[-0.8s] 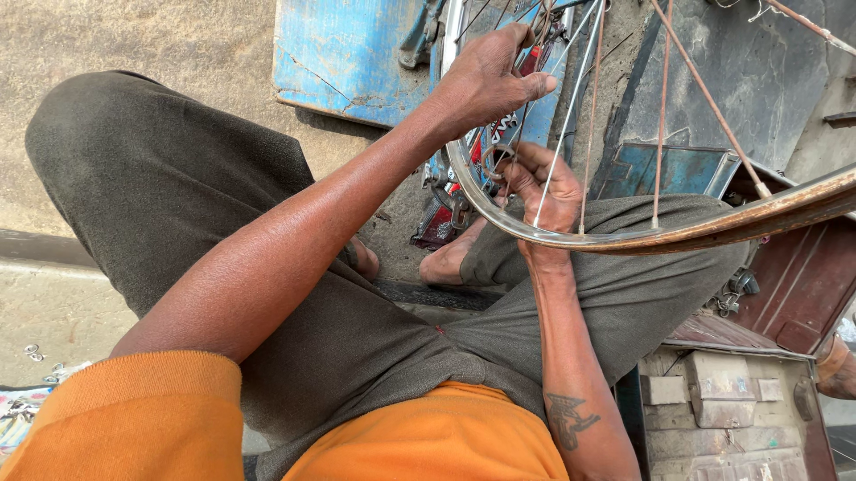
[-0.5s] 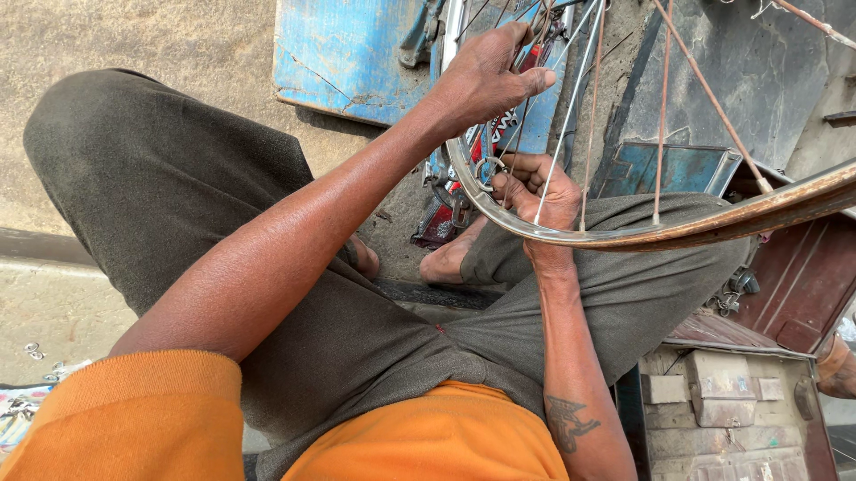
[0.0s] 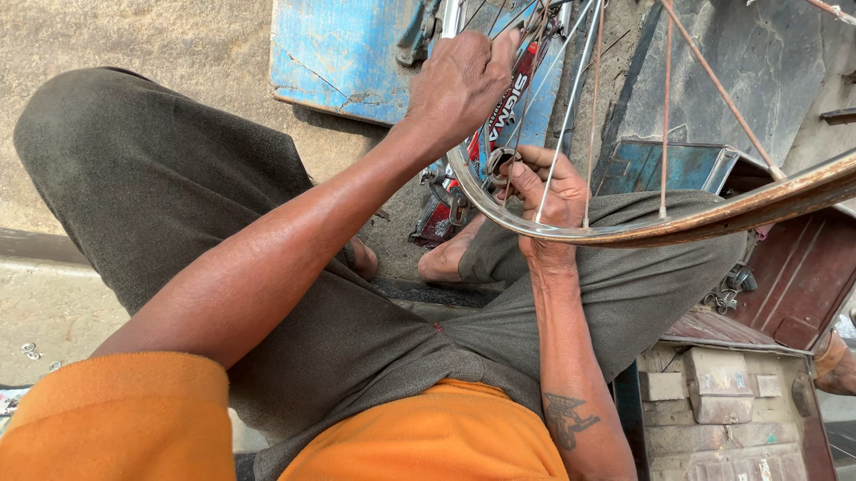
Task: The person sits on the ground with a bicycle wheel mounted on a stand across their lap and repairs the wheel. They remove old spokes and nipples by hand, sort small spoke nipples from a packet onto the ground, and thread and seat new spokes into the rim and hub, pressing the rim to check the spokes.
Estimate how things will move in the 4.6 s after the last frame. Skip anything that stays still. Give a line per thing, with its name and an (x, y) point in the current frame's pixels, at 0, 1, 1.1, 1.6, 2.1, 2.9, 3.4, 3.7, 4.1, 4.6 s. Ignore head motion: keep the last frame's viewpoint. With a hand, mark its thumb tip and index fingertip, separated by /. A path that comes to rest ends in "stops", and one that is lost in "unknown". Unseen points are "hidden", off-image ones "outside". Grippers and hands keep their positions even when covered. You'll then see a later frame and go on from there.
round metal spoke key: (503, 164) (536, 153) (556, 157) (518, 183) (506, 188) (519, 178) (527, 172) (500, 175) (506, 177) (499, 184)
left hand: (518, 56)/(490, 98) (527, 128)/(525, 130) (538, 123)/(537, 125) (544, 156)/(533, 162) (509, 194)/(505, 175) (505, 131)/(486, 126) (554, 126)/(523, 80) (537, 126)/(513, 76) (538, 130)/(510, 80) (543, 130)/(509, 85)
right hand: (516, 165)/(517, 148) (562, 157)/(563, 135) (568, 161)/(572, 140) (520, 193)/(532, 177) (514, 193)/(519, 172) (494, 161)/(485, 148) (536, 167)/(541, 149) (508, 177)/(513, 157) (506, 180)/(517, 163) (513, 181)/(515, 164)

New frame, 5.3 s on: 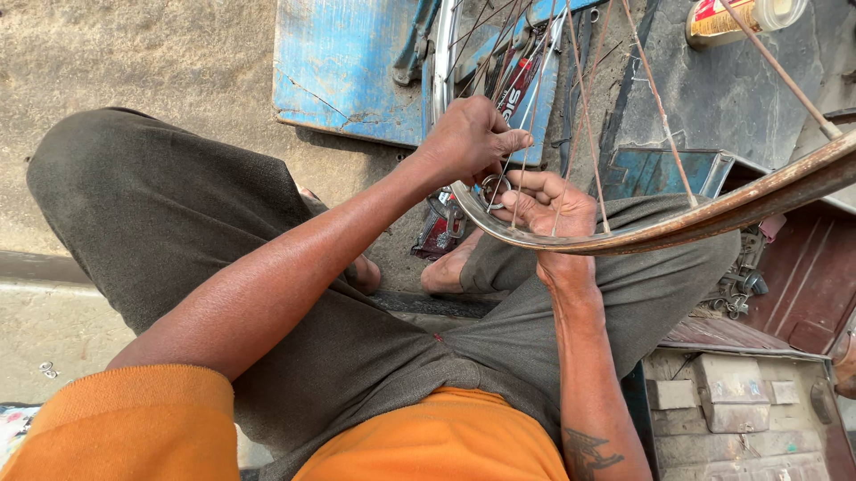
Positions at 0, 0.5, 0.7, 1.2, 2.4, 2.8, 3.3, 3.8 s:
rusty spoked bicycle wheel: (637, 127) (635, 128) (633, 129) (642, 118) (617, 114) (612, 102) (687, 98) (515, 72)
round metal spoke key: (495, 191) (490, 198) (487, 201) (505, 197) hidden (527, 182) hidden hidden
left hand: (528, 139)/(505, 161) (509, 184)/(490, 183) (512, 184)/(481, 176) (492, 191)/(521, 178) (489, 178)/(475, 150) (533, 57)/(512, 40) (637, 200)/(624, 112) (408, 126)/(408, 60)
right hand: (509, 192)/(509, 174) (507, 196)/(507, 178) (514, 194)/(501, 184) (530, 198)/(510, 200) (484, 194)/(489, 156) (531, 174)/(529, 165) (541, 181)/(535, 173) (486, 184)/(472, 178)

